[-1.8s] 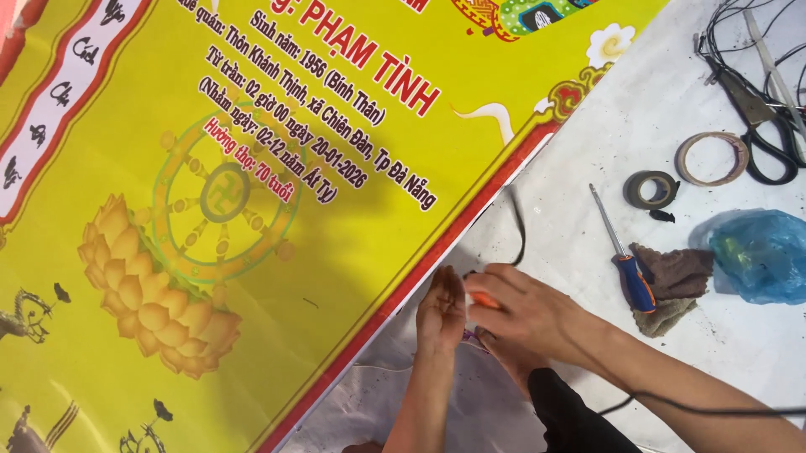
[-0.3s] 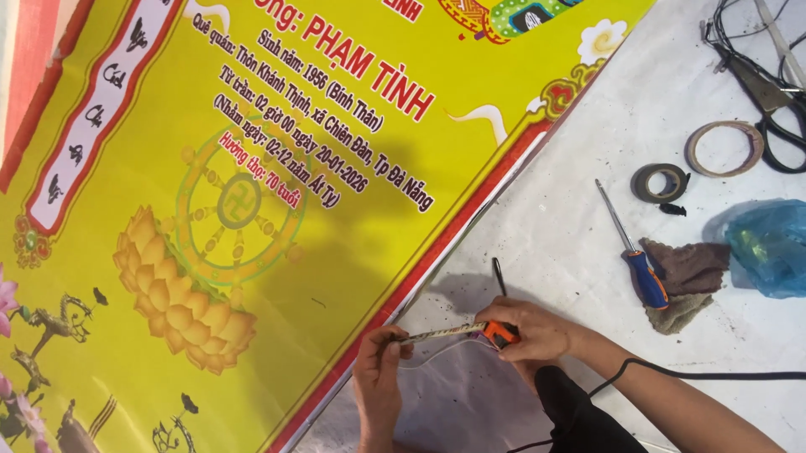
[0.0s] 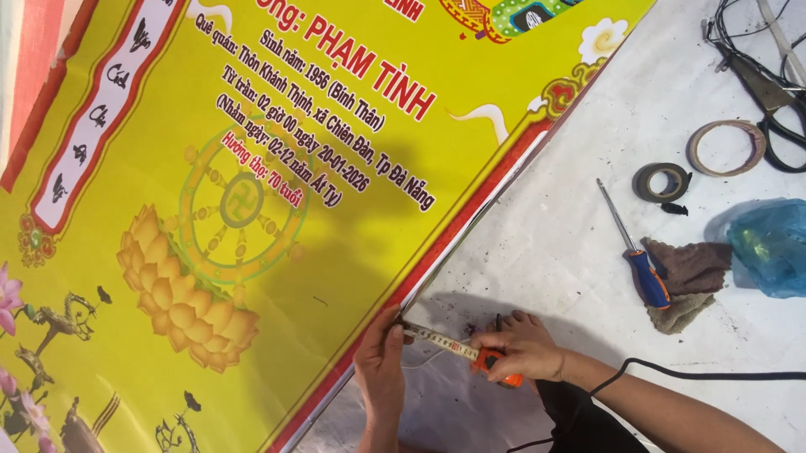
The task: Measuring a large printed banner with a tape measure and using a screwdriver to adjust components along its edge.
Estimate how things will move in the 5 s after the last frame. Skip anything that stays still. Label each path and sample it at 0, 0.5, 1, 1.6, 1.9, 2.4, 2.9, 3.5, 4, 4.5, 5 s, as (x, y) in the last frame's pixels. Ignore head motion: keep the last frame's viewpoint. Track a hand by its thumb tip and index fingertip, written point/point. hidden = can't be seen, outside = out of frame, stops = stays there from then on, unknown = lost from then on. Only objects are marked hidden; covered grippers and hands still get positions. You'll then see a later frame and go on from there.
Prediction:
orange tape measure: (499, 366) (494, 379) (474, 383) (454, 357) (410, 359) (415, 338) (396, 344) (407, 335) (414, 330) (500, 356) (496, 350)
left hand: (399, 329)/(397, 308) (464, 354)/(474, 351) (464, 343)/(469, 342) (451, 353)/(440, 319) (445, 392)/(406, 323) (456, 353)/(404, 308) (427, 366)/(398, 312) (426, 361)/(408, 304) (430, 357)/(412, 302) (510, 366)/(496, 328) (488, 357)/(464, 319)
right hand: (485, 380)/(475, 357) (494, 351)/(462, 351) (465, 322)/(456, 319) (441, 294)/(429, 291) (443, 289)/(435, 280) (448, 296)/(439, 275) (433, 310)/(433, 275) (425, 313)/(433, 274) (428, 306)/(436, 271) (490, 298)/(456, 316) (499, 354)/(484, 311)

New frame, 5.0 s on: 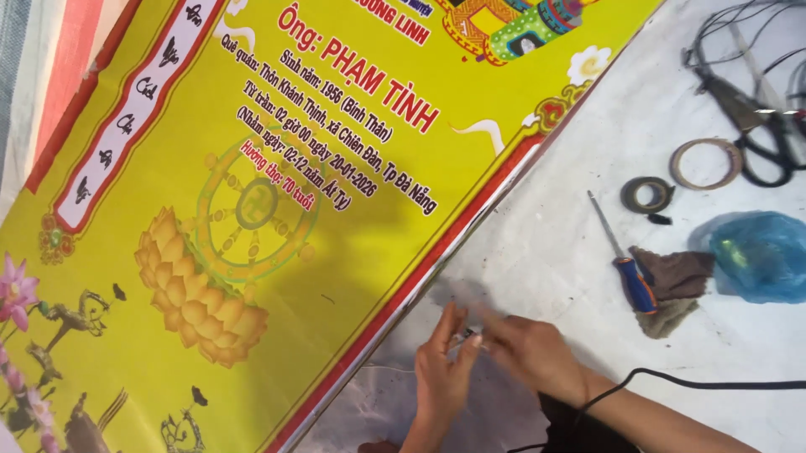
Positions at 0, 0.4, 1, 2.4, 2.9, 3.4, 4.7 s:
orange tape measure: (485, 340) (464, 395) outside (420, 419) (413, 425) (273, 278) (355, 317)
left hand: (477, 341)/(456, 310) (401, 354)/(408, 337) (230, 414)/(228, 395) (308, 367)/(318, 365) (262, 358)/(280, 336) (201, 398)/(199, 378) (219, 392)/(215, 375)
right hand: (488, 347)/(475, 305) (471, 424)/(420, 363) outside/(345, 441) (430, 416)/(421, 380) unknown

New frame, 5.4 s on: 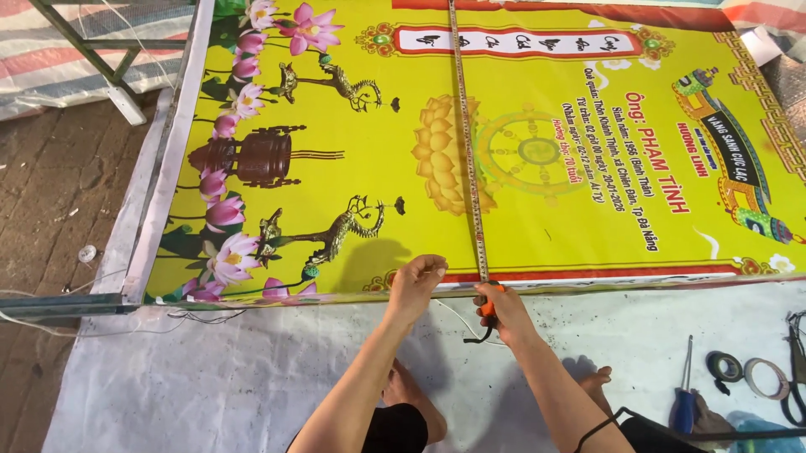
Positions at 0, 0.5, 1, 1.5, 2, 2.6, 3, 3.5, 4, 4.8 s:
orange tape measure: (489, 303) (509, 316) (650, 293) (691, 313) (694, 313) (699, 306) (723, 300) (756, 307) (762, 310) (775, 317)
left hand: (443, 274)/(446, 263) (454, 274)/(453, 267) (444, 288)/(442, 282) (449, 282)/(451, 272) (442, 281)/(445, 272) (440, 279)/(444, 270) (433, 280)/(435, 269) (426, 278)/(432, 264) (419, 280)/(425, 266) (414, 281)/(419, 266)
right hand: (476, 286)/(483, 290) (495, 299)/(502, 293) (633, 273)/(635, 276) (680, 304)/(672, 302) (691, 294)/(682, 293) (695, 289)/(678, 287) (725, 284)/(710, 286) (760, 285)/(747, 295) (766, 286)/(752, 294) (781, 300)/(776, 301)

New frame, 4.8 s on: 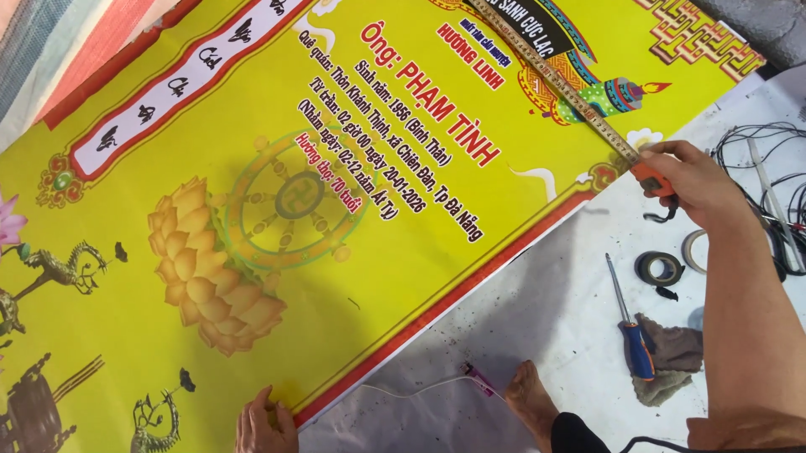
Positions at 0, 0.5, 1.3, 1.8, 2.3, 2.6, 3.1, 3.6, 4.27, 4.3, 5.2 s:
orange tape measure: (652, 177) (650, 178) (638, 164) (675, 164) (667, 145) (661, 143) (699, 152) (684, 153) (498, 260) (486, 274) (298, 416)
left hand: (277, 408)/(268, 393) (277, 413)/(271, 398) (281, 415)/(275, 400) (277, 419)/(272, 403) (274, 416)/(269, 400) (276, 415)/(271, 399) (273, 414)/(267, 402) (271, 413)/(266, 401) (295, 405)/(288, 396) (298, 405)/(291, 395) (305, 443)/(308, 421)
right hand: (648, 155)/(647, 152) (634, 161)/(633, 160) (626, 137)/(623, 148) (659, 128)/(671, 148) (649, 112)/(662, 124) (645, 113)/(659, 124) (689, 123)/(701, 126) (664, 144)/(677, 130) (484, 243)/(482, 236) (470, 256)/(470, 250) (271, 398)/(283, 401)

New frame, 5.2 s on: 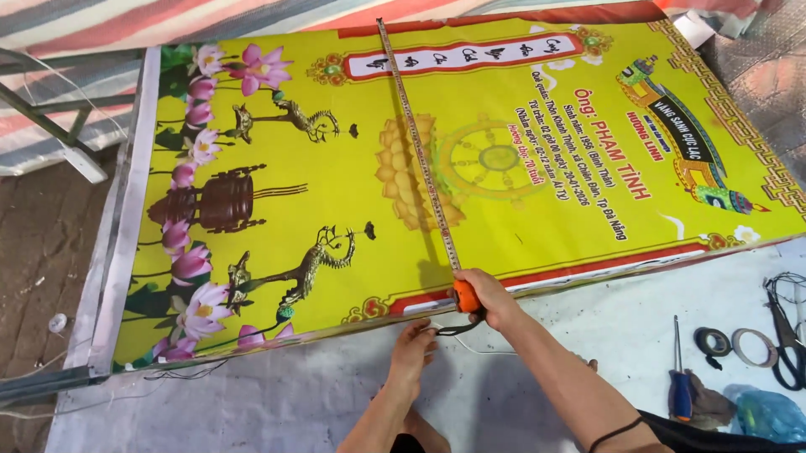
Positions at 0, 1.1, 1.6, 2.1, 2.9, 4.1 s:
orange tape measure: (467, 296) (462, 306) (463, 300) (402, 267) (255, 318) (220, 335)
left hand: (429, 333)/(431, 321) (440, 309)/(444, 306) (473, 296)/(457, 285) (404, 251)/(403, 251) (246, 301)/(259, 298) (210, 316)/(229, 322)
right hand: (461, 270)/(457, 281) (465, 281)/(456, 276) (466, 277)/(464, 281) (490, 278)/(469, 283) (510, 306)/(486, 315) (516, 309)/(495, 318)

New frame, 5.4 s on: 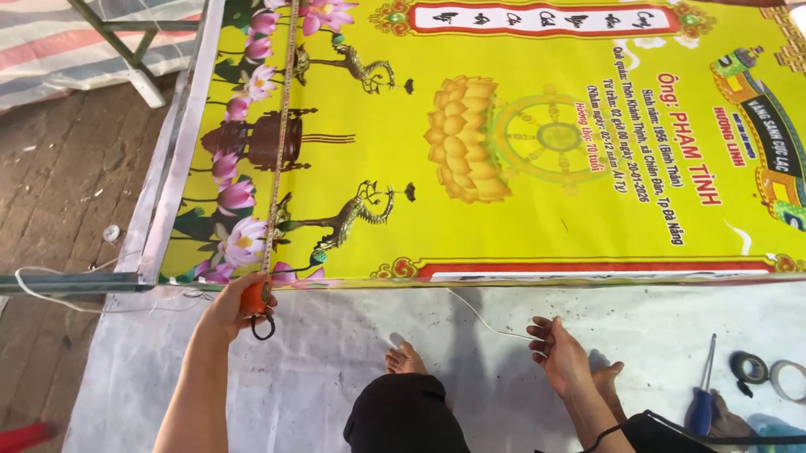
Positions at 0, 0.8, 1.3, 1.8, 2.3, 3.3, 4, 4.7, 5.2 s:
orange tape measure: (256, 298) (344, 294) (338, 309) (339, 292) (375, 279) (417, 315) (424, 299) (454, 284) (528, 284)
left hand: (261, 271)/(269, 285) (347, 270)/(354, 278) (342, 286)/(349, 293) (338, 269)/(347, 280) (385, 256)/(385, 263) (422, 295)/(425, 294) (420, 267)/(413, 286) (408, 267)/(403, 266) (389, 271)/(378, 264)
right hand: (559, 319)/(533, 321) (559, 319)/(533, 321) (561, 318)/(535, 321) (561, 319)/(536, 321) (558, 322)/(533, 323) (525, 324)/(503, 325) (425, 280)/(430, 280) (443, 265)/(446, 263) (517, 264)/(523, 266)

